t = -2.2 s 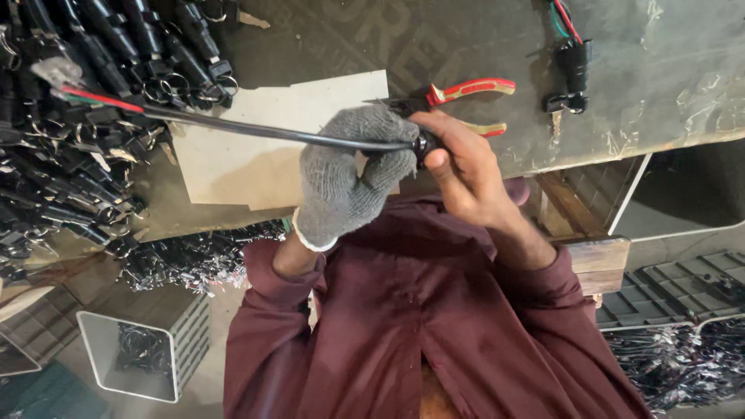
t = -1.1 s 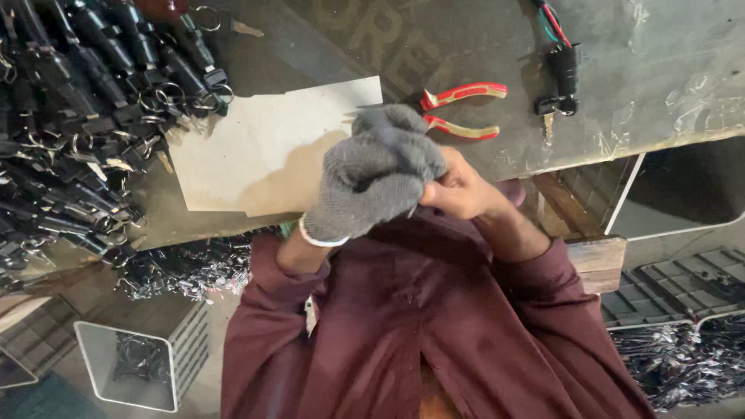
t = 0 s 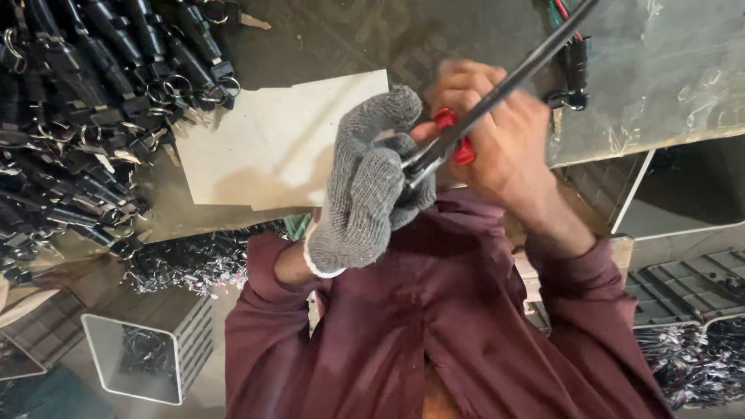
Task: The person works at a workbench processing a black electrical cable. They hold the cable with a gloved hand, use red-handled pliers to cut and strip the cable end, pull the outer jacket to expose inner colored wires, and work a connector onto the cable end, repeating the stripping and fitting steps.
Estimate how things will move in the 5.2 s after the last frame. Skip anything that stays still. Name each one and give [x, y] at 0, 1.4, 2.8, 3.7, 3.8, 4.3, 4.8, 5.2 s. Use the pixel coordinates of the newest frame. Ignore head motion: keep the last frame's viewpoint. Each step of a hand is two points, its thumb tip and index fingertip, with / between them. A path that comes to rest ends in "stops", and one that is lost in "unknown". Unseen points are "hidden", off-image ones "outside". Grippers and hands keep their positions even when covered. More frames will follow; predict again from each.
red-handled needle-nose pliers: [454, 137] [446, 158] [468, 84] stops
black key switch with cable: [466, 122] [454, 104] hidden hidden hidden hidden hidden hidden
black key switch with cable: hidden hidden hidden [372, 175] [336, 147] [537, 251] [401, 116] [321, 176]
left hand: [399, 158]/[403, 103] [394, 160]/[398, 108] [435, 137]/[403, 54] [266, 149]/[303, 144] [344, 135]/[358, 151] [508, 267]/[521, 250] [399, 124]/[398, 91] [414, 175]/[394, 144]
right hand: [423, 129]/[456, 118] [427, 163]/[441, 132] outside [372, 178]/[387, 167] [369, 173]/[384, 158] outside/[673, 286] [419, 154]/[410, 123] [436, 165]/[437, 109]

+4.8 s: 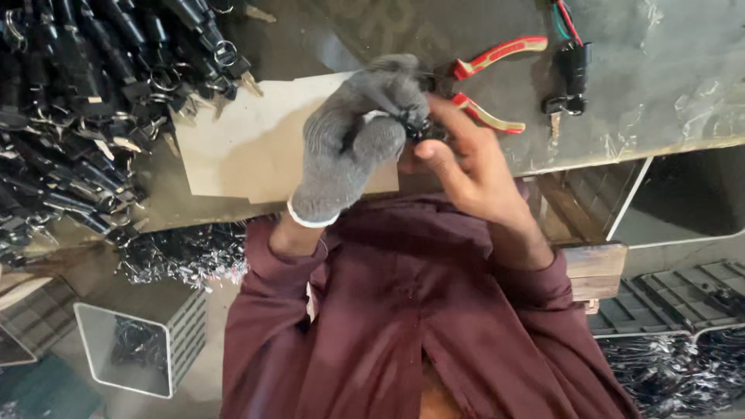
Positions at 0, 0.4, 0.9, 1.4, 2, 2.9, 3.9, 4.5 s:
red-handled needle-nose pliers: [468, 86] [468, 86] [468, 86] [468, 86] [468, 86] [568, 99] [454, 152] [450, 153]
black key switch with cable: [402, 114] [320, 171] [315, 137] [399, 98] [345, 142] [467, 116] [449, 120] [466, 126]
left hand: [399, 122]/[399, 89] [413, 174]/[393, 142] [432, 172]/[422, 136] [442, 168]/[449, 116] [428, 206]/[435, 179] [413, 166]/[433, 152] [415, 172]/[398, 117] [414, 198]/[405, 114]
right hand: [418, 153]/[410, 122] [435, 165]/[437, 109] [438, 166]/[436, 125] [443, 158]/[419, 141] [434, 206]/[393, 155] [498, 113]/[493, 107] [436, 149]/[459, 134] [402, 142]/[441, 134]

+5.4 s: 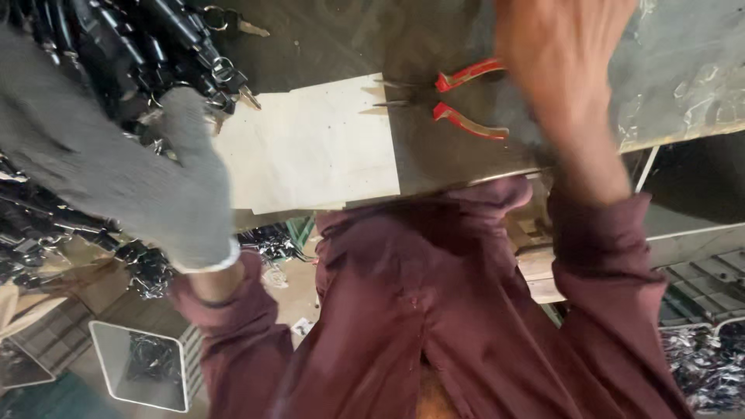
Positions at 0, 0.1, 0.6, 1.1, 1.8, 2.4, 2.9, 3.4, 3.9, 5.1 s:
black key switch with cable: hidden hidden [466, 120] [362, 201] [524, 236] [329, 149] [323, 140] [353, 119] [334, 128] [395, 96]
left hand: [205, 111]/[80, 76] [329, 103]/[268, 48] [413, 170]/[424, 141] [317, 168]/[321, 136] [475, 249]/[487, 237] [406, 162]/[396, 133] [421, 175]/[417, 141] [415, 157]/[398, 106] [425, 186]/[436, 144] [408, 164]/[416, 134]
right hand: [512, 38]/[512, 30] outside [485, 116]/[441, 130] [379, 214]/[385, 200] [617, 292]/[702, 270] [419, 173]/[427, 121] [431, 169]/[427, 134] [426, 158]/[415, 123] [428, 173]/[411, 157] [437, 121]/[476, 77]

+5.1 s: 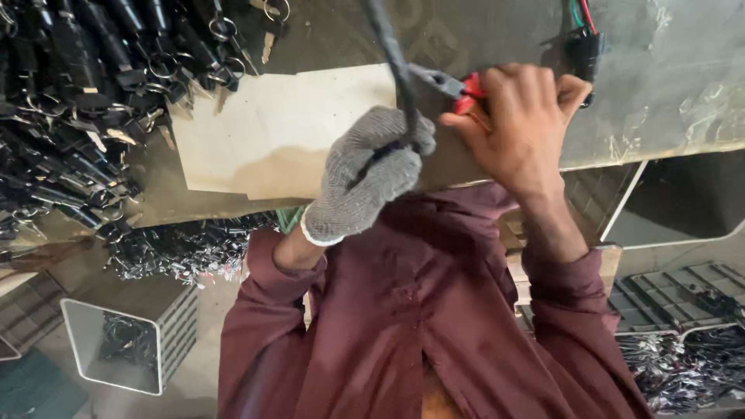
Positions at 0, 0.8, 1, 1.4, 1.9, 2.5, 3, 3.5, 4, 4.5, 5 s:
red-handled needle-nose pliers: [471, 93] [460, 141] [450, 152] [453, 152] [449, 161] [458, 90] stops
black key switch with cable: [403, 87] [441, 125] [435, 124] [443, 109] [486, 148] hidden hidden hidden hidden hidden hidden
black key switch with cable: [583, 49] [583, 49] [583, 49] [583, 49] [583, 49] [583, 49] [405, 96] [346, 270] [320, 143] [511, 206] [312, 126]
left hand: [411, 159]/[421, 129] [427, 198]/[412, 119] [417, 185]/[396, 118] [393, 156]/[391, 120] [413, 213]/[434, 142] [161, 95]/[31, 49] [394, 150]/[413, 118] [403, 155]/[413, 127] [363, 166]/[387, 174] [481, 231]/[482, 215] [403, 135]/[382, 90]
right hand: [441, 117]/[484, 75] [437, 134]/[446, 111] [434, 157]/[449, 132] [445, 152]/[459, 137] [397, 161]/[433, 142] [498, 81]/[588, 17] [425, 200]/[468, 125] [371, 272]/[364, 258] [419, 199]/[451, 126] [663, 237]/[660, 162] [420, 149]/[425, 107]

